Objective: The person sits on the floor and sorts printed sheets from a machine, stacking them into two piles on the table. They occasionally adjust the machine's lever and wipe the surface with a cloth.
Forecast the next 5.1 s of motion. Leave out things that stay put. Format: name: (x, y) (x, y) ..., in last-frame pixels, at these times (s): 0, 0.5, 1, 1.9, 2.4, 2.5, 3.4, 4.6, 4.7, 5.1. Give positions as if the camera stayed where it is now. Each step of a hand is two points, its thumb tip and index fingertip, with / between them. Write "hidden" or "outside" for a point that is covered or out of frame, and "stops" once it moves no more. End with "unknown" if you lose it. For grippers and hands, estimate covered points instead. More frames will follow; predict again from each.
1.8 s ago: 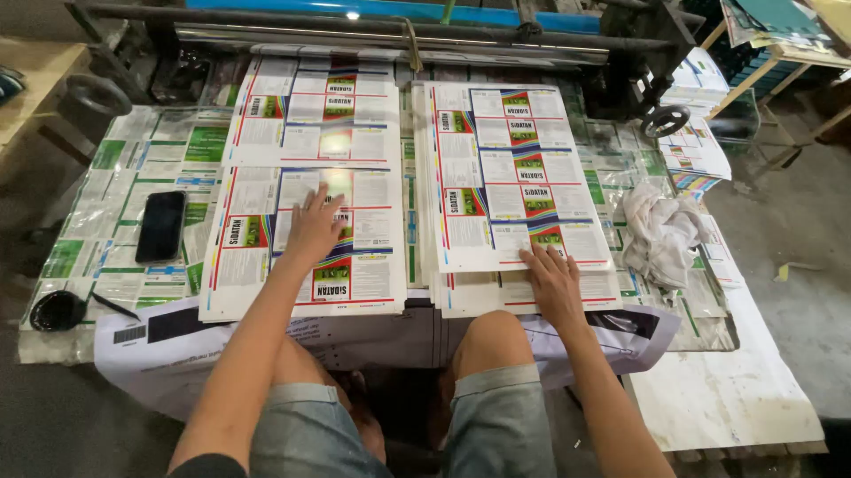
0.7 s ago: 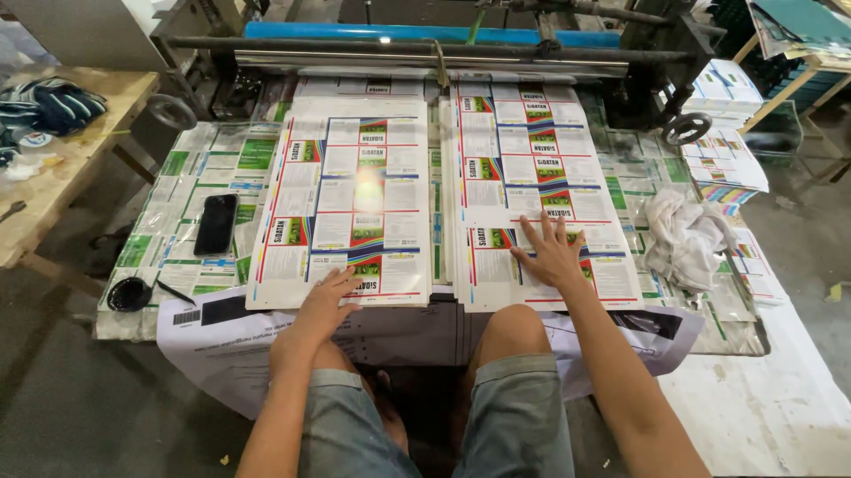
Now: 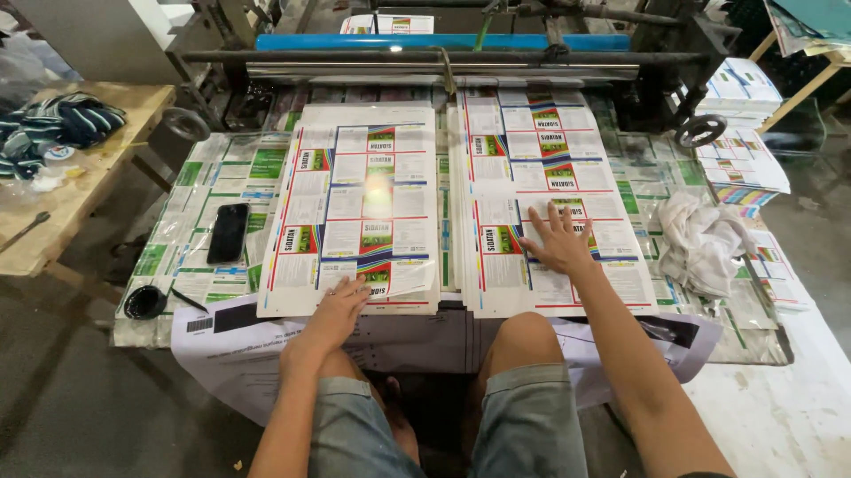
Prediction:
printed packaging sheet: (356, 212) (356, 223) (347, 223) (356, 168) (360, 148) (361, 144) (368, 115) hidden hidden hidden
printed packaging sheet: hidden hidden hidden (346, 262) (346, 262) (346, 262) (346, 262) (349, 218) (346, 214) (350, 195)
printed packaging sheet: (558, 252) (556, 264) (559, 267) (548, 220) (535, 195) (541, 197) (540, 183) (528, 136) stops
printed packaging sheet: hidden hidden hidden hidden (539, 280) (539, 280) (539, 280) (539, 280) (539, 280) (541, 263)
left hand: (364, 305)/(370, 290) (367, 302)/(370, 280) (355, 296)/(361, 271) (364, 242)/(369, 226) (375, 211)/(375, 187) (373, 212)/(370, 185) (368, 323)/(375, 287) (359, 292)/(368, 269) (356, 283)/(361, 257) (364, 276)/(374, 257)
right hand: (520, 241)/(530, 209) (568, 321)/(557, 285) (581, 300)/(570, 290) (579, 301)/(573, 284) (588, 272)/(577, 254) (599, 263)/(595, 240) (553, 258)/(543, 239) (551, 319)/(551, 271) (557, 312)/(555, 275) (570, 297)/(565, 277)

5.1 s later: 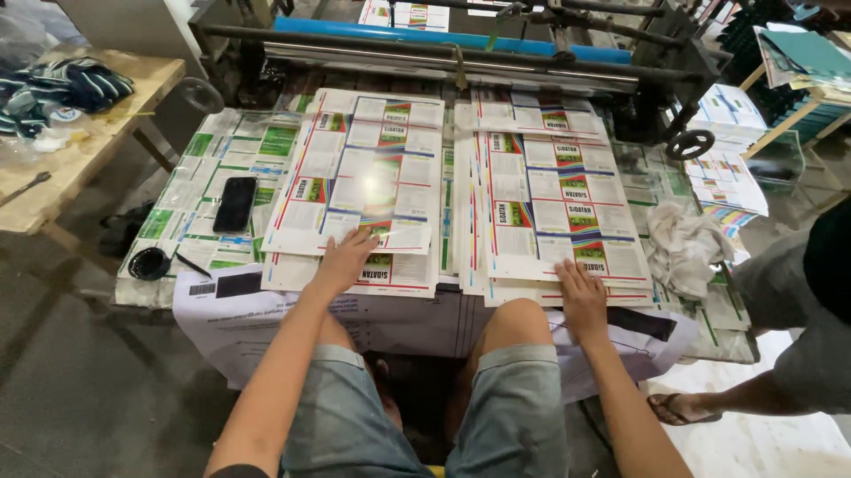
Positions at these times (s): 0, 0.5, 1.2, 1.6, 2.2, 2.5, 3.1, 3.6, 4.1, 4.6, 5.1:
printed packaging sheet: (363, 169) (371, 138) (380, 108) (391, 83) (391, 83) hidden hidden hidden hidden hidden hidden
printed packaging sheet: (356, 271) (356, 271) (356, 271) (356, 271) (373, 181) (374, 176) (370, 176) (372, 155) (377, 128) (383, 122) (385, 104)
printed packaging sheet: (558, 203) (563, 164) (560, 147) (560, 163) (553, 141) (550, 138) (543, 114) (543, 114) hidden hidden hidden
printed packaging sheet: hidden hidden hidden (568, 241) (568, 241) (568, 241) (564, 211) (564, 197) (560, 174) stops
left hand: (365, 255)/(376, 238) (373, 214)/(383, 196) (384, 203)/(392, 182) (366, 308)/(380, 260) (368, 283)/(370, 276) (371, 285)/(376, 262) (365, 277)/(374, 256) (373, 236)/(379, 222) (382, 205)/(388, 190) (381, 194)/(389, 173) (379, 291)/(372, 247)
right hand: (562, 286)/(558, 266) (561, 288)/(559, 265) (572, 273)/(566, 250) (557, 268)/(551, 248) (550, 228)/(545, 213) (548, 213)/(543, 198) (544, 310)/(543, 265) (576, 287)/(567, 269) (569, 287)/(563, 265) (567, 295)/(560, 272) (555, 279)/(550, 259)

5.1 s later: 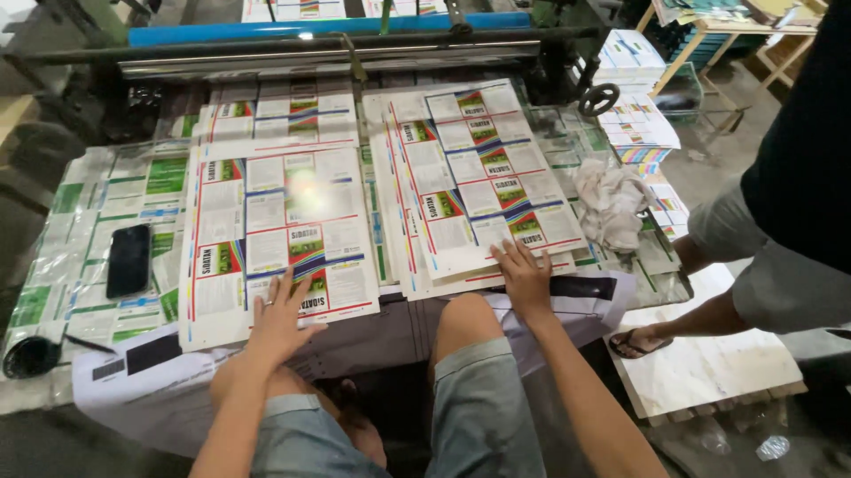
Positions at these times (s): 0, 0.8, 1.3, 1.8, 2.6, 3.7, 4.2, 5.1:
printed packaging sheet: (279, 239) (282, 221) (278, 221) (278, 219) (275, 196) (275, 142) (269, 122) (279, 92)
printed packaging sheet: (479, 175) (469, 145) (465, 134) (465, 124) (458, 99) hidden hidden hidden
printed packaging sheet: hidden (465, 229) (465, 229) (465, 229) (465, 229) (434, 157) (433, 137) (459, 147)
left hand: (324, 321)/(305, 276) (324, 320)/(321, 297) (319, 312)/(324, 298) (319, 321)/(324, 295) (303, 286)/(309, 264) (306, 217)/(310, 198) (314, 209)/(310, 184) (320, 321)/(318, 288)
right hand: (502, 266)/(493, 247) (491, 227)/(483, 213) (486, 213)/(478, 201) (476, 194)/(472, 174) (503, 283)/(492, 255) (519, 253)/(508, 241) (523, 229)/(515, 208) (496, 229)/(485, 211)

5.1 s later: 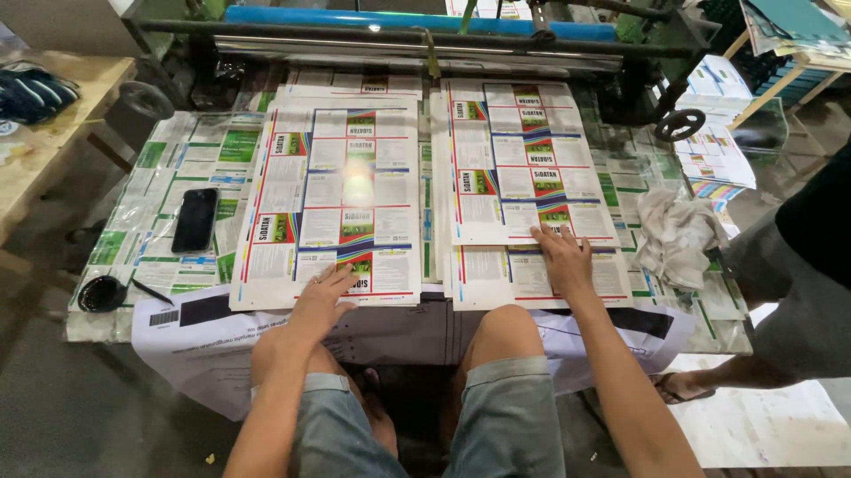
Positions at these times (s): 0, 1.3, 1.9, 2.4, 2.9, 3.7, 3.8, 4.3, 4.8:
printed packaging sheet: (332, 202) (331, 192) (334, 160) (340, 134) (342, 127) (350, 79) (350, 79) (350, 79) hidden
printed packaging sheet: hidden hidden (329, 258) (329, 258) (329, 258) (329, 258) (329, 258) (329, 258) (334, 202)
printed packaging sheet: (525, 162) (508, 109) (508, 109) hidden hidden hidden hidden hidden hidden
printed packaging sheet: (539, 275) (539, 275) (530, 207) (524, 196) (526, 185) (524, 170) (521, 176) (520, 139) (516, 133)
left hand: (354, 309)/(357, 277) (345, 294)/(352, 269) (353, 241)/(360, 221) (356, 210)/(364, 194) (360, 196)/(365, 176) (356, 317)/(359, 271) (353, 320)/(357, 284) (357, 309)/(362, 274) (354, 295)/(359, 282)
right hand: (542, 247)/(533, 227) (534, 302)/(539, 263) (559, 308)/(544, 287) (553, 297)/(556, 291) (565, 274)/(557, 259) (543, 277)/(530, 255) (537, 268)/(527, 246) (532, 229)/(522, 212) (528, 201)/(516, 185)

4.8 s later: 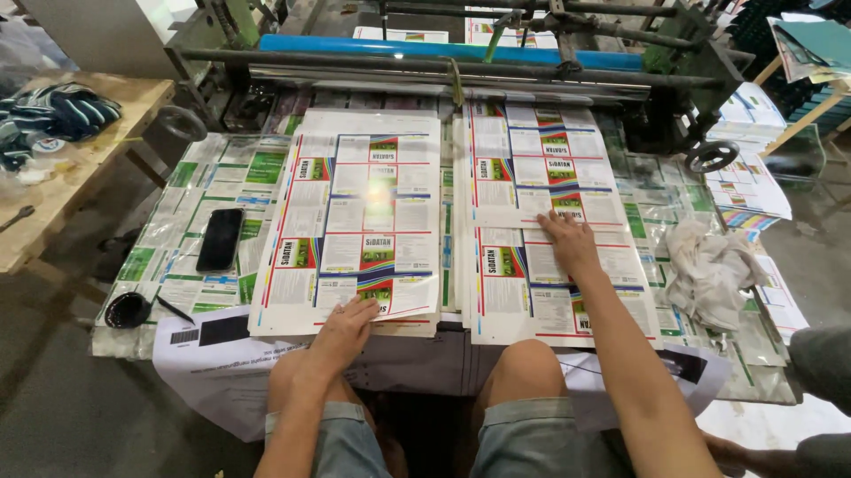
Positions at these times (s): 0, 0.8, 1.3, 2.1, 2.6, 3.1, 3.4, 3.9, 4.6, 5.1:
printed packaging sheet: (354, 226) (354, 218) (359, 220) (356, 224) (359, 222) (367, 176) (367, 165) (372, 147) (369, 122) hidden
printed packaging sheet: (543, 166) (537, 129) (537, 129) (537, 129) hidden hidden hidden hidden hidden hidden
printed packaging sheet: (561, 283) (555, 237) (557, 243) (556, 245) (562, 247) (559, 246) (554, 242) (554, 235) (553, 232) (550, 203)
left hand: (370, 322)/(375, 309) (370, 314)/(381, 293) (377, 314)/(386, 296) (375, 316)/(383, 297) (375, 313)/(387, 292) (383, 258)/(392, 243) (383, 235)/(391, 222) (390, 218)/(399, 198) (379, 338)/(383, 297) (377, 338)/(384, 299)
right hand: (551, 230)/(539, 213) (580, 332)/(566, 311) (570, 339)/(566, 326) (566, 342)/(556, 319) (570, 342)/(558, 320) (569, 345)/(558, 320) (568, 346)/(556, 321) (570, 346)/(558, 320) (547, 334)/(546, 304) (537, 295)/(545, 260)

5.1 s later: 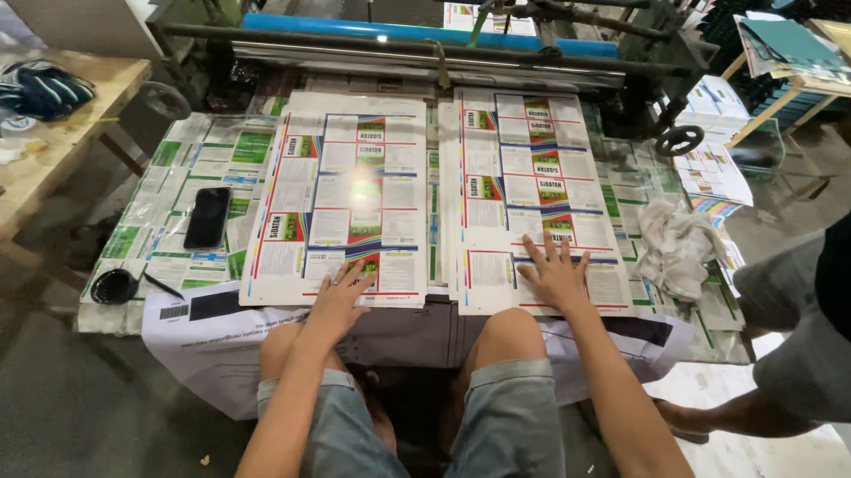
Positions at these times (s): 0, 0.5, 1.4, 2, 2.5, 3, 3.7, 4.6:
printed packaging sheet: (342, 204) (342, 204) (348, 203) (346, 206) (347, 205) (346, 204) (353, 168) (350, 138)
printed packaging sheet: (532, 170) (531, 147) (517, 117) (517, 117) (517, 117) hidden hidden hidden
printed packaging sheet: (543, 281) (543, 281) (543, 281) (536, 240) (527, 234) (551, 226) (542, 211) (550, 165)
left hand: (366, 312)/(373, 273) (369, 312)/(375, 277) (361, 294)/(364, 287) (369, 297)/(363, 292) (367, 302)/(375, 280) (369, 295)/(377, 272) (365, 252)/(376, 235) (372, 203)/(378, 184)
right hand: (519, 269)/(526, 236) (520, 238)/(526, 209) (549, 320)/(543, 283) (561, 296)/(558, 291) (558, 303)/(550, 283) stops

